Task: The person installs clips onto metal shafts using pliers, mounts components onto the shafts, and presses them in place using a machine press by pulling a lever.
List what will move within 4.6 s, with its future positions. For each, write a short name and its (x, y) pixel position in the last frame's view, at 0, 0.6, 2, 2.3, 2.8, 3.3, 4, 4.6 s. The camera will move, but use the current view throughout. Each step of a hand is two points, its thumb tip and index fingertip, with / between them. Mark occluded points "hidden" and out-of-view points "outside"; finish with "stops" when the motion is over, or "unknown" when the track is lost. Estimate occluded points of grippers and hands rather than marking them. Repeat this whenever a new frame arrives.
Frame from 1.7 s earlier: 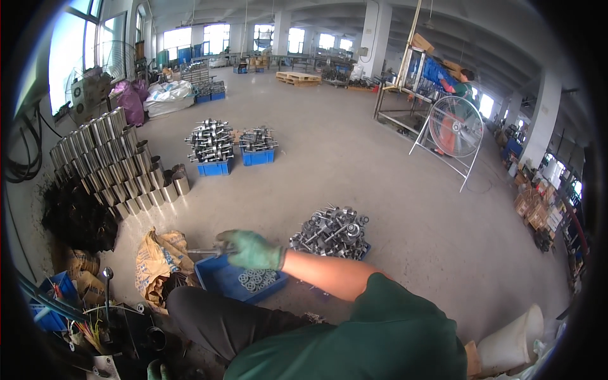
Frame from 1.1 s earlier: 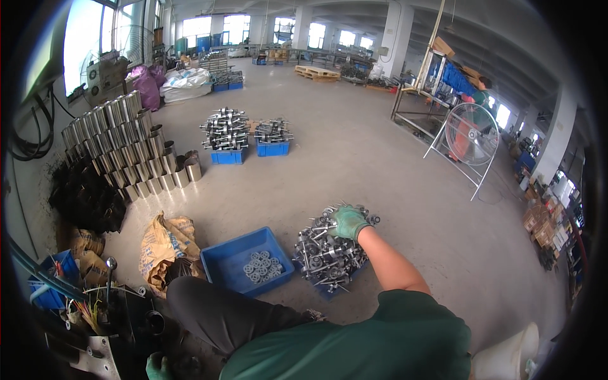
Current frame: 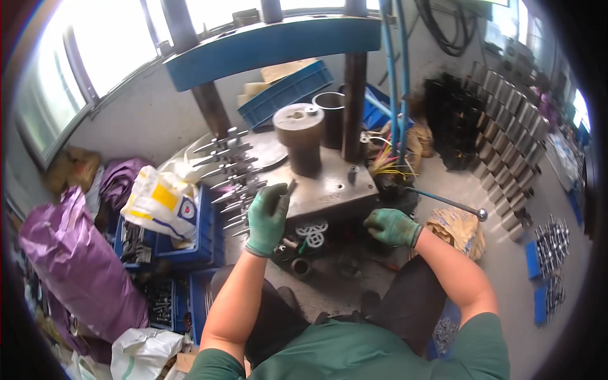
metal rotor shaft assembly: hidden (220, 154) (325, 184) (325, 184) (321, 182) (316, 184) (288, 96) (290, 92)
left hand: (286, 203)/(284, 193) (211, 161)/(215, 156) (331, 181)/(322, 183) (334, 181)/(329, 187) (333, 190)/(327, 191) (326, 199)/(323, 188) (301, 110)/(292, 95) (299, 100)/(291, 86)
right hand: (369, 235)/(364, 227) (364, 243)/(360, 238) (346, 145)/(348, 140) (312, 111)/(315, 105) (307, 112)/(311, 107) (334, 145)/(336, 139) (345, 237)/(344, 233) (348, 246)/(345, 239)

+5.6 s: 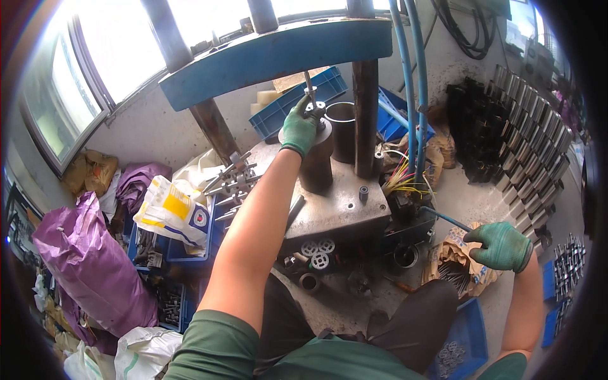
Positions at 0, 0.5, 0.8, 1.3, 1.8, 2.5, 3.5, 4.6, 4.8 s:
press lever with ball knob: (456, 223) (448, 239) (449, 234) (447, 237) (451, 220) (446, 236) (445, 234) (457, 199) (456, 184)
left hand: (321, 110)/(312, 94) (325, 111)/(315, 95) (324, 110)/(313, 95) (324, 110)/(314, 95) (319, 108)/(317, 101) (320, 108)/(318, 102) stops
right hand: (474, 255)/(469, 239) (460, 291)/(460, 287) (466, 275)/(462, 266) (463, 283)/(459, 274) (480, 222)/(479, 210) (465, 279)/(460, 269) (464, 277)/(461, 270) (483, 154)/(485, 142) (471, 123)/(474, 114)

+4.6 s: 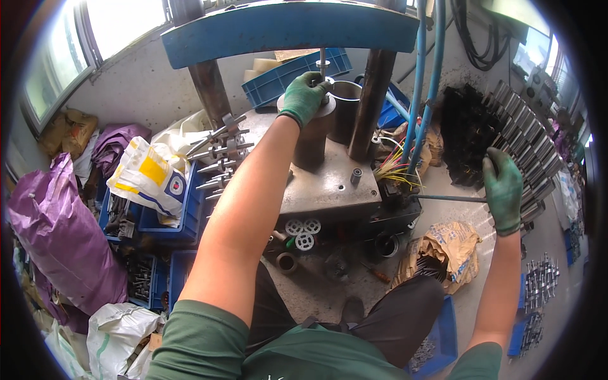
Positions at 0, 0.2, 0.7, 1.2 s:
metal rotor shaft assembly: (323, 76) (326, 76) (326, 74) (378, 239)
press lever with ball knob: (458, 199) (457, 184) (456, 189) (459, 229)
left hand: (333, 83)/(329, 78) (335, 83)/(330, 79) (337, 95)/(327, 77) (374, 265)/(379, 234)
right hand: (489, 160)/(492, 150) (482, 129)/(485, 121) (481, 145)/(484, 138) (421, 264)/(431, 247)

